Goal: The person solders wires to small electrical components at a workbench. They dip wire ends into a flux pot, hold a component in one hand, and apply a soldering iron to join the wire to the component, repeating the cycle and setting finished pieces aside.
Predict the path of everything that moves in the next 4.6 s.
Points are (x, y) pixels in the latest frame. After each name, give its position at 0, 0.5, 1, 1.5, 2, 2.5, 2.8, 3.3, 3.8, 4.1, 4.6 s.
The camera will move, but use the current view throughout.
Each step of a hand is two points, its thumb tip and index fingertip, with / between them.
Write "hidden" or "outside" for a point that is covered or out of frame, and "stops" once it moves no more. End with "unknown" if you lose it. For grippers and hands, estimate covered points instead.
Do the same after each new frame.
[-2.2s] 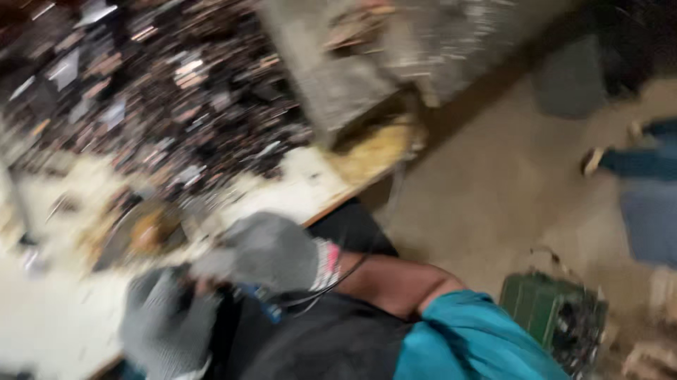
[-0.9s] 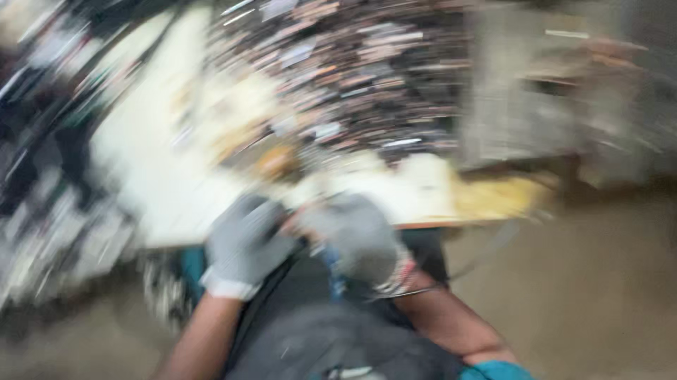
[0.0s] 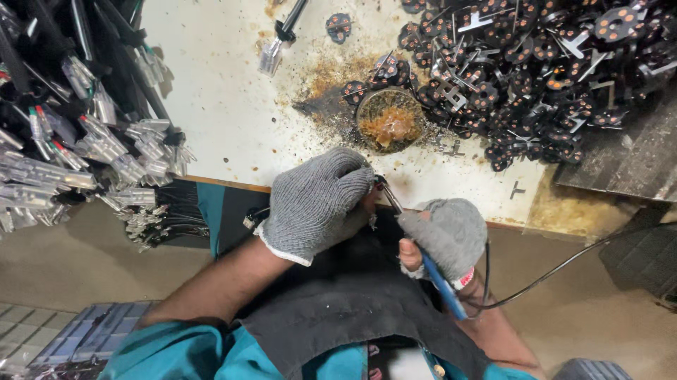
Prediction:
blue-handled soldering iron: (422, 253) (406, 251) (404, 245) (403, 241) (412, 241) (397, 237) (404, 237) (413, 230) (418, 230) (421, 229) (456, 206)
black cable with colored wires and connector: (259, 213) (250, 207) (248, 201) (244, 199) (244, 195) (241, 192) (242, 191) (241, 187) stops
round black component with copper contacts: (379, 183) (370, 177) (369, 170) (368, 166) (369, 161) (369, 158) (369, 155) (369, 152) stops
left hand: (372, 198)/(368, 181) (361, 195)/(361, 175) (362, 189)/(357, 171) (359, 186)/(357, 165) (359, 182)/(355, 163) (358, 179)/(353, 162) (360, 174)/(352, 159) (356, 177)/(353, 155) (359, 167)/(350, 153) (360, 168)/(348, 156) (362, 157)/(353, 149)
right hand: (401, 237)/(404, 223) (388, 231)/(388, 221) (381, 231)/(385, 221) (386, 217)/(398, 236) (386, 224)/(388, 213) (380, 223)/(379, 226) (378, 224)/(382, 225) (387, 215)/(391, 201) (390, 212)/(393, 199) (394, 208)/(402, 198) (414, 182)/(412, 183)

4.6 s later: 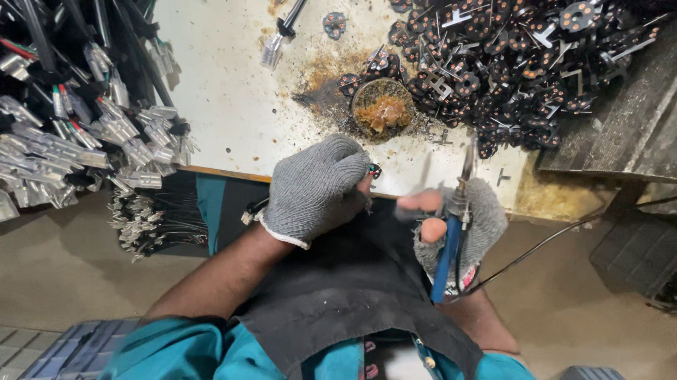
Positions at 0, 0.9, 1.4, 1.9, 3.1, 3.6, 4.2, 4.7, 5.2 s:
blue-handled soldering iron: (455, 222) (429, 192) (444, 195) (470, 194) (452, 190) (441, 225) (557, 140) (559, 144) (446, 207)
round black component with copper contacts: hidden hidden hidden hidden hidden hidden hidden (515, 106) (382, 188)
left hand: (368, 178)/(361, 171) (365, 176)/(360, 168) (365, 171)/(358, 166) (360, 182)/(357, 166) (417, 63)/outside (392, 229)/(383, 224) (380, 197)/(349, 186) (379, 200)/(360, 180) (380, 205)/(369, 183)
right hand: (416, 201)/(414, 201) (391, 175)/(393, 162) (392, 178)/(394, 164) (420, 172)/(468, 170) (406, 176)/(454, 164) (403, 198)/(414, 190) (518, 112)/(566, 104) (505, 108)/(550, 108) (397, 192)/(400, 187)

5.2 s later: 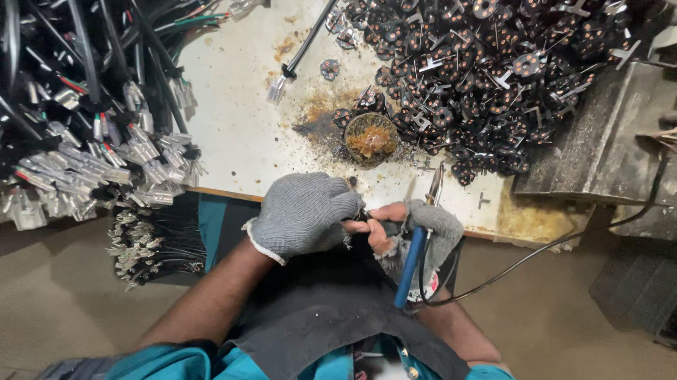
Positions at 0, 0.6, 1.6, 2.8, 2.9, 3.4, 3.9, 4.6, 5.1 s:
blue-handled soldering iron: (420, 233) (417, 228) (409, 246) (395, 253) (394, 252) (385, 254) (422, 254) (423, 241) (447, 217)
round black component with copper contacts: (362, 215) (367, 213) (335, 185) (355, 189) (351, 190) (353, 195) (362, 199) (330, 192) (365, 195)
left hand: (360, 231)/(349, 211) (347, 234)/(368, 216) (339, 193)/(337, 176) (346, 200)/(363, 180) (348, 199)/(364, 180) (350, 193)/(355, 181) (353, 207)/(354, 198) (327, 196)/(319, 187) (359, 216)/(360, 199)
right hand: (375, 219)/(378, 214) (378, 222)/(385, 211) (376, 251)/(387, 217) (369, 247)/(388, 253) (368, 248)/(386, 250) (371, 247)/(375, 248) (401, 250)/(399, 239) (392, 229)/(390, 225) (409, 193)/(417, 186)

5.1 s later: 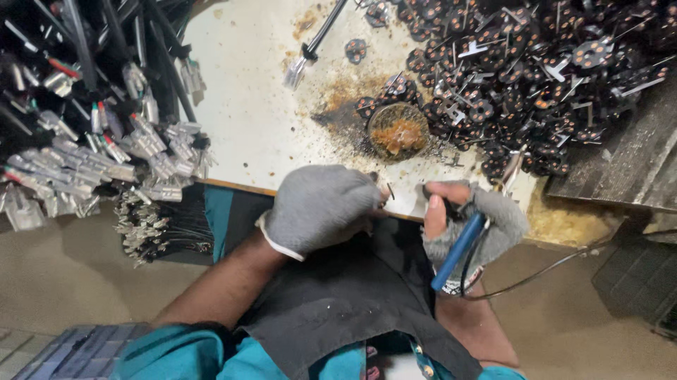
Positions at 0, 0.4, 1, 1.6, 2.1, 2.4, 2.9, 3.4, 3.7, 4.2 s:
blue-handled soldering iron: (476, 223) (450, 209) (436, 205) (433, 209) (497, 260) (459, 256) (469, 257) (470, 252) (466, 249) (469, 255)
round black component with copper contacts: (386, 193) (389, 191) (399, 183) (401, 185) (404, 192) stops
black cable with colored wires and connector: hidden hidden (114, 4) (100, 195) (367, 220) (373, 238) (370, 246) (364, 232) (371, 226) (372, 230)
left hand: (376, 214)/(379, 195) (367, 235)/(374, 210) (172, 84)/(150, 48) (129, 174)/(106, 157) (319, 235)/(329, 214) (356, 274)/(371, 231) (378, 261)/(377, 242) (387, 247)/(386, 224) (388, 236)/(385, 231) (389, 238)/(379, 237)
right hand: (435, 193)/(444, 185) (398, 190)/(418, 197) (393, 186)/(414, 191) (395, 187)/(414, 192) (434, 242)/(438, 221) (404, 247)/(404, 241) (416, 247)/(412, 243) (408, 245)/(415, 239) (408, 234)/(414, 231) (412, 241)/(419, 242)

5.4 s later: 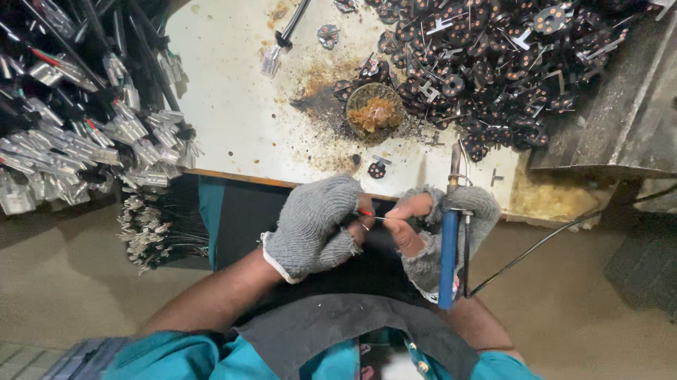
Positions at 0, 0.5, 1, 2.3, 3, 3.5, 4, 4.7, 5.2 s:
blue-handled soldering iron: (451, 221) (442, 219) (438, 220) (418, 190) (447, 206) (449, 212) (432, 233) (426, 243) (417, 244)
black cable with colored wires and connector: (352, 216) (352, 215) (351, 221) (326, 135) (344, 182) (346, 180) (355, 179) (364, 177) (365, 176)
left hand: (361, 226)/(362, 214) (362, 228)/(359, 217) (354, 236)/(355, 221) (349, 140)/(333, 134) (357, 190)/(349, 173) (361, 193)/(354, 174) (366, 192)/(359, 174) (367, 189)/(362, 173) (369, 186)/(360, 173)
right hand: (391, 218)/(399, 215) (380, 219)/(388, 216) (387, 222)/(391, 218) (370, 178)/(389, 169) (422, 228)/(412, 190) (424, 231)/(418, 195) (405, 233)/(414, 209) (399, 227)/(402, 212) (395, 220)/(403, 225)

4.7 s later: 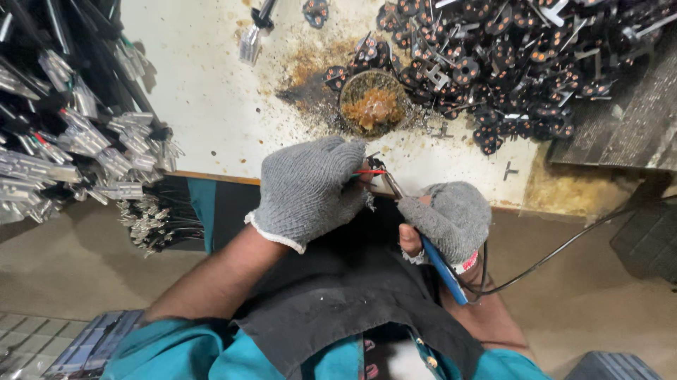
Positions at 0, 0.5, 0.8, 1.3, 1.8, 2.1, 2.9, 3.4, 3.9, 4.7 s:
blue-handled soldering iron: (425, 241) (416, 239) (426, 237) (413, 241) (430, 234) (452, 215) (440, 191) (431, 206) (437, 202) (438, 209)
black cable with colored wires and connector: (358, 173) (359, 172) (359, 172) (359, 173) (358, 173) (358, 173) (356, 175) (362, 192) (365, 190) (358, 200)
left hand: (362, 186)/(355, 169) (364, 182)/(354, 170) (366, 181)/(356, 171) (366, 184)/(357, 167) (367, 183)/(355, 169) (368, 182)/(356, 171) (365, 188)/(359, 165) (366, 191)/(359, 185) (361, 200)/(357, 193) (361, 217)/(361, 205)
right hand: (398, 223)/(400, 206) (394, 214)/(401, 219) (401, 222)/(402, 209) (391, 214)/(401, 235) (412, 209)/(419, 201) (419, 220)/(423, 192) (393, 179)/(406, 168) (373, 206)/(386, 198) (375, 194)/(389, 188) (382, 205)/(389, 204)

